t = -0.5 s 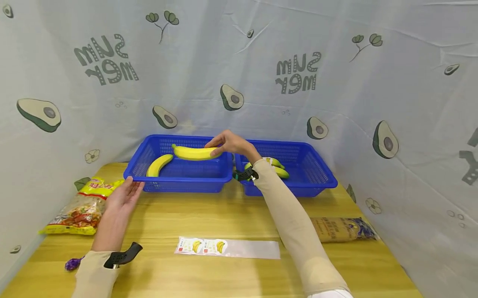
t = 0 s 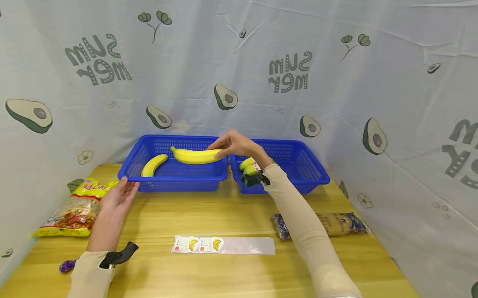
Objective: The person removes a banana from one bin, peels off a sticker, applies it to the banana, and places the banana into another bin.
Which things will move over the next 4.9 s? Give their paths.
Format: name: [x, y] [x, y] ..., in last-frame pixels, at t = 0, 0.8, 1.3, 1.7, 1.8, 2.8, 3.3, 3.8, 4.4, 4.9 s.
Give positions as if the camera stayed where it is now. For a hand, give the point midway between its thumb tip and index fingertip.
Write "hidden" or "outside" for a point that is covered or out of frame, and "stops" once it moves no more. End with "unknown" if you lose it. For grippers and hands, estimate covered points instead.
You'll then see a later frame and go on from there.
yellow banana with green stem: [197, 156] [211, 177] [219, 193] [223, 203] [224, 204] [225, 218] [225, 219] [226, 219] [226, 219] [222, 218]
left hand: [133, 176] [132, 177] [132, 176] [131, 176] [131, 176] [131, 176] [131, 177] [143, 178] [203, 218] [211, 250]
right hand: [219, 153] [236, 173] [245, 189] [249, 199] [249, 201] [249, 216] [248, 218] [249, 217] [247, 214] [242, 214]

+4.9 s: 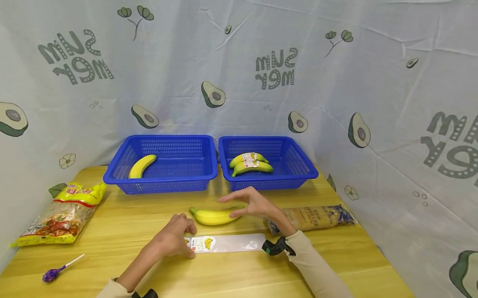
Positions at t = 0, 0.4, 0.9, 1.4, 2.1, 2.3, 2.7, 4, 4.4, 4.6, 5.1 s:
white banana sticker: [203, 243] [203, 245] [204, 247] [213, 243] [217, 234] [218, 232] [217, 233] [222, 232] [225, 226] [227, 225] [224, 222]
long sticker backing strip: [215, 243] [215, 245] [216, 245] [224, 242] [229, 231] [229, 230] [229, 231] [231, 241] [228, 242] stops
left hand: [203, 249] [201, 252] [204, 254] [212, 249] [214, 236] [213, 235] [214, 236] [214, 243] [212, 242] [215, 238] [221, 222]
right hand: [233, 211] [230, 216] [227, 221] [221, 232] [220, 233] [220, 233] [222, 233] [228, 227] [229, 221] [228, 221] [225, 218]

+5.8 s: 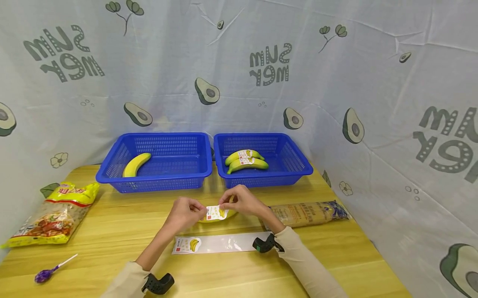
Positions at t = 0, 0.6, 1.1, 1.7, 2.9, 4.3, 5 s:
yellow banana with green stem: [213, 215] [213, 215] [214, 215] [214, 216] [216, 218] [225, 206] [244, 186]
white banana sticker: [216, 213] [215, 212] [214, 214] [214, 215] [217, 217] [227, 204] [250, 184]
left hand: [213, 214] [211, 215] [216, 214] [220, 217] [216, 221] [225, 207] [213, 188]
right hand: [227, 209] [227, 208] [224, 212] [224, 216] [231, 215] [251, 194] [275, 175]

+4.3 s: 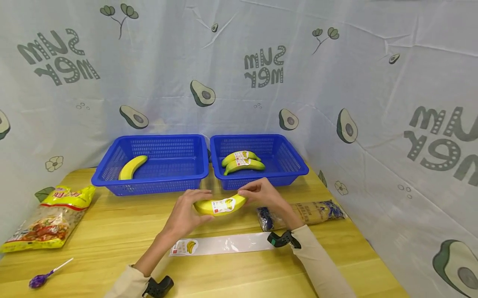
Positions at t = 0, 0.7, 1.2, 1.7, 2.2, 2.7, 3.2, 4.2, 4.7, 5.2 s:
yellow banana with green stem: [220, 206] [239, 186] [241, 169] [242, 164] [240, 161] [242, 162] [242, 167] [244, 171] stops
white banana sticker: [223, 205] [246, 185] [248, 168] [249, 163] [246, 159] [246, 161] [245, 165] [247, 172] stops
left hand: [221, 208] [209, 189] [223, 184] [228, 178] [226, 178] [224, 177] [225, 177] [224, 177] [225, 177] [221, 180]
right hand: [248, 195] [271, 175] [271, 159] [271, 154] [267, 152] [268, 155] [266, 162] [271, 167] [273, 166] [275, 155]

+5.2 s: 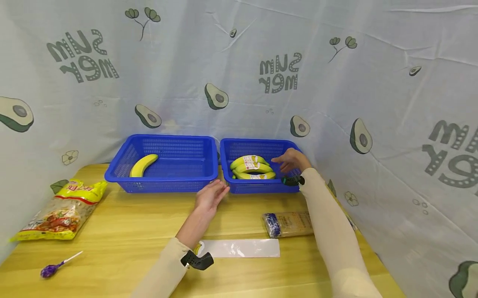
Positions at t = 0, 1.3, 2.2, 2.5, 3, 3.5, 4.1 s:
left hand: [230, 183] [163, 185] [127, 178] [121, 178] stops
right hand: [285, 161] [243, 149] [194, 153] [174, 154] [145, 154] [125, 163] [140, 167]

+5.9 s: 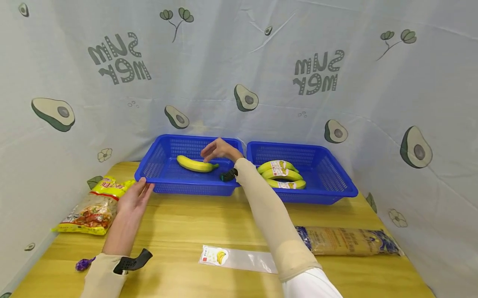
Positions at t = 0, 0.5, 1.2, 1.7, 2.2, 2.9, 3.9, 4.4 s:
yellow banana with short dark tip: [196, 166] [196, 166] [196, 165] [195, 163] [200, 156] [216, 158] [238, 182] [244, 199]
left hand: [149, 178] [150, 178] [151, 178] [150, 177] [150, 178] [151, 177] [169, 182] [182, 189]
right hand: [210, 158] [210, 163] [213, 167] [215, 165] [221, 159] [239, 160] [266, 186] [274, 200]

